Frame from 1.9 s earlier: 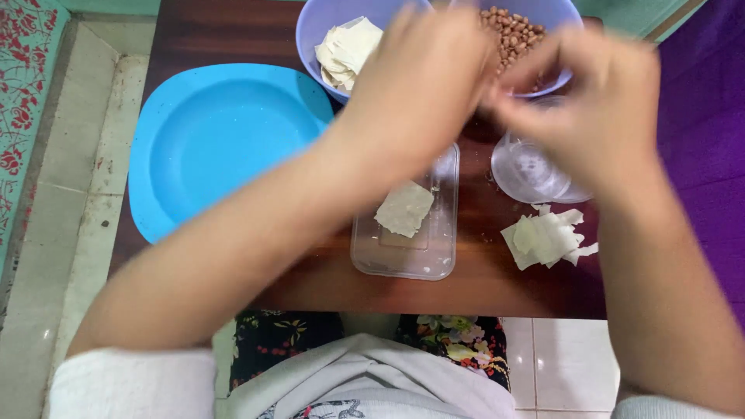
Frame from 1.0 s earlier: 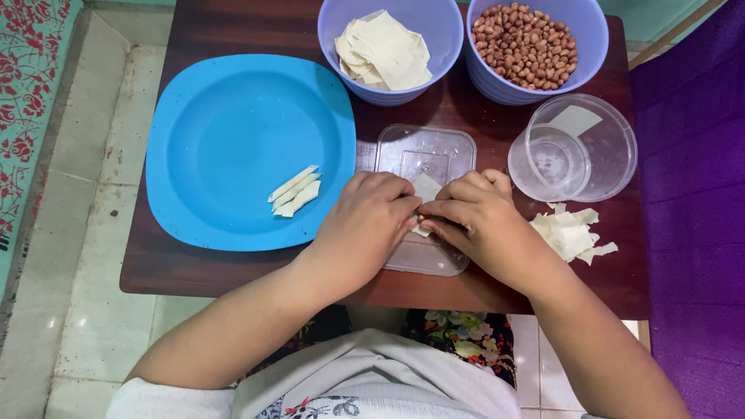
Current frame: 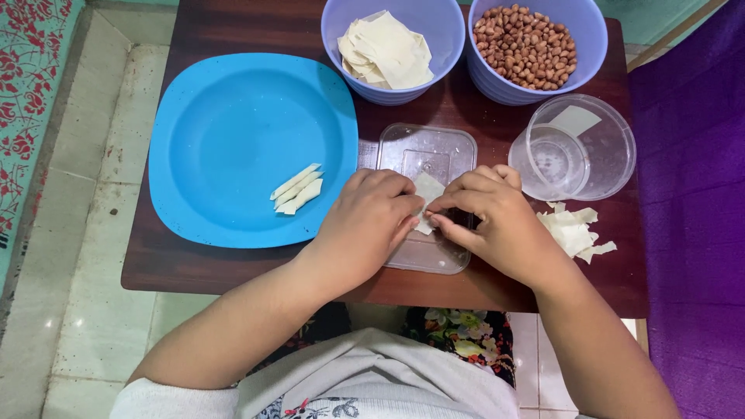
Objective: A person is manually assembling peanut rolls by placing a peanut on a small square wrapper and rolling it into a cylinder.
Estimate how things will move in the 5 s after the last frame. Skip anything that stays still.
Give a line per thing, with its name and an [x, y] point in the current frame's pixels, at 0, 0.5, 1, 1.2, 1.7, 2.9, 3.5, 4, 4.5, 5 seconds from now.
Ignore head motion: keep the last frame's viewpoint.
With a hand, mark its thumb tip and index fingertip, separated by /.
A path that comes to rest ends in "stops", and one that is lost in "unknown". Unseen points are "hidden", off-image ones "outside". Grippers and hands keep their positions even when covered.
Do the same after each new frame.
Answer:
right hand: [435, 221]/[433, 210] [429, 219]/[428, 211] [431, 215]/[432, 209] [431, 211]/[431, 206] [434, 214]/[433, 205] [437, 230]/[437, 220] [437, 225]/[440, 215] [444, 227]/[443, 217] [443, 230]/[449, 215] [442, 224]/[438, 205]

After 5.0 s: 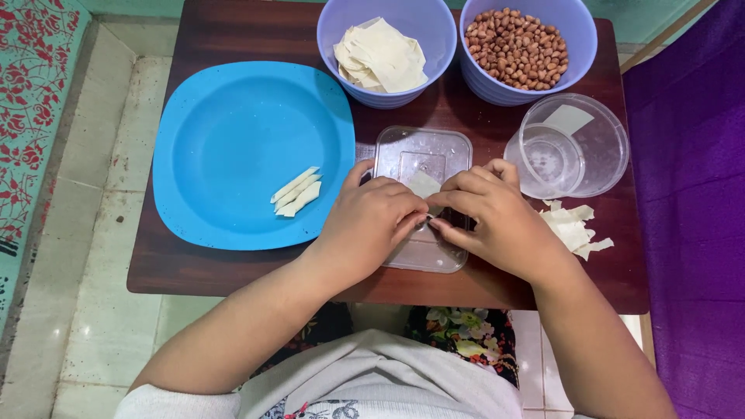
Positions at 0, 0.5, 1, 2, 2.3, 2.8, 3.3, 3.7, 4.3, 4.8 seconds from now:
left hand: [421, 216]/[422, 213] [423, 213]/[424, 209] [419, 211]/[431, 173] [426, 207]/[416, 209] [421, 217]/[416, 211] [420, 218]/[418, 211] [418, 219]/[415, 209] [420, 215]/[414, 211] [418, 210]/[414, 201] [418, 203]/[411, 201]
right hand: [438, 225]/[434, 206] [438, 219]/[438, 212] [436, 217]/[436, 208] [432, 221]/[435, 210] [433, 217]/[434, 209] [433, 221]/[433, 208] [431, 218]/[430, 208] stops

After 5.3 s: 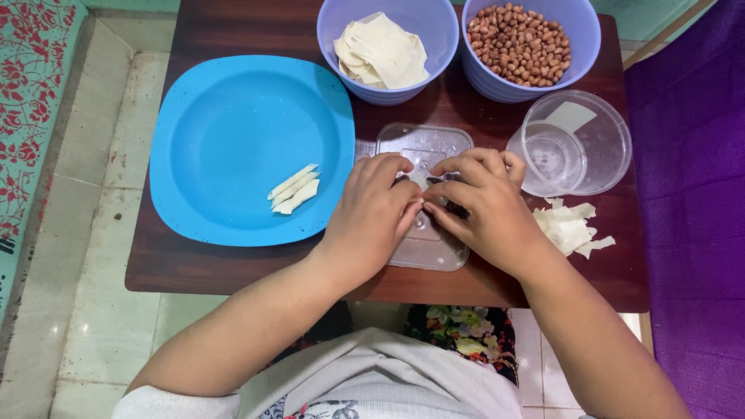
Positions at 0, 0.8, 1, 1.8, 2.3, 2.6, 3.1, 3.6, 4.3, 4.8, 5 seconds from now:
right hand: [431, 207]/[429, 197] [428, 203]/[429, 194] [427, 206]/[425, 188] [428, 204]/[425, 190] [465, 178]/[475, 166] [555, 142]/[555, 144] [528, 165]/[545, 171] [484, 194]/[460, 183] [452, 203]/[428, 191] [455, 198]/[427, 177] [455, 200]/[429, 177]

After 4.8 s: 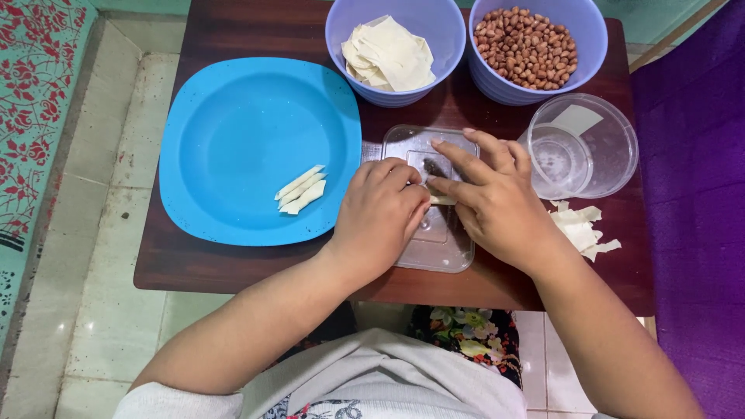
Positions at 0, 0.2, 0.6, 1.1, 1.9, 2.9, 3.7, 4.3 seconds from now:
left hand: [424, 203]/[423, 195] [424, 202]/[421, 198] [426, 202]/[422, 198] [425, 201]/[422, 195] [426, 193]/[424, 187] [427, 192]/[420, 186] [436, 191]/[428, 189] [443, 192]/[434, 187]
right hand: [461, 201]/[433, 180] [460, 203]/[435, 181] [455, 205]/[448, 193] [442, 207]/[436, 192] [437, 197]/[435, 179] [434, 192]/[437, 184] [441, 192]/[438, 171] [441, 184]/[443, 175]

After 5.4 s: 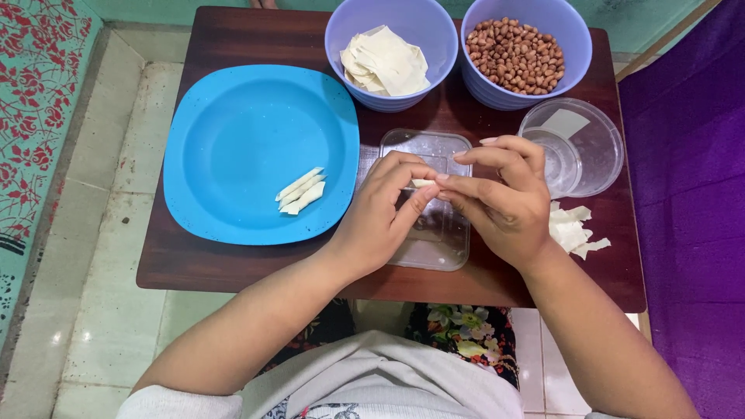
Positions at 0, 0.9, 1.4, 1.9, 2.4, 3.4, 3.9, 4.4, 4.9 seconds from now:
right hand: [440, 184]/[443, 176] [441, 185]/[444, 175] [440, 181]/[453, 160] [445, 179]/[447, 175] [500, 162]/[498, 142] [474, 209]/[444, 186] [466, 217]/[440, 178] [448, 218]/[424, 171] [441, 202]/[441, 162]

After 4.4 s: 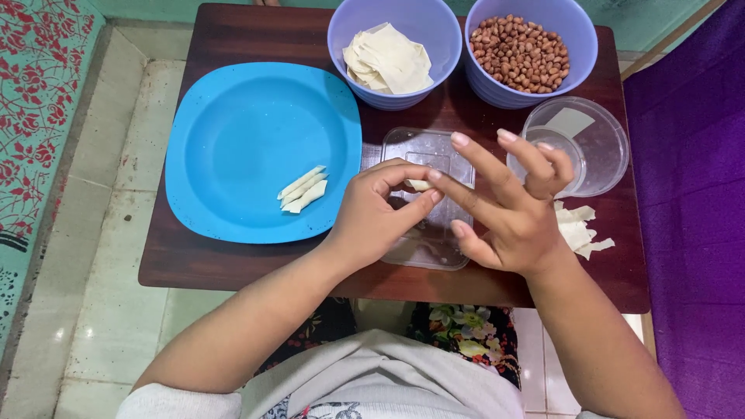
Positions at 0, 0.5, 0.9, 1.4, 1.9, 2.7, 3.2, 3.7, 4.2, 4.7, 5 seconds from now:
left hand: [433, 199]/[437, 181] [435, 200]/[438, 183] [438, 195]/[442, 180] [443, 203]/[444, 183] [445, 205]/[444, 191] [442, 197]/[443, 192] [441, 201]/[440, 195] [439, 199]/[439, 200] [440, 199]/[440, 200] [441, 198]/[443, 205] [442, 201]/[441, 197]
right hand: [451, 218]/[427, 170] [444, 202]/[444, 162] [442, 184]/[451, 176] [443, 189]/[452, 184] [444, 192]/[453, 186] [442, 192]/[450, 179] [442, 193]/[450, 183] stops

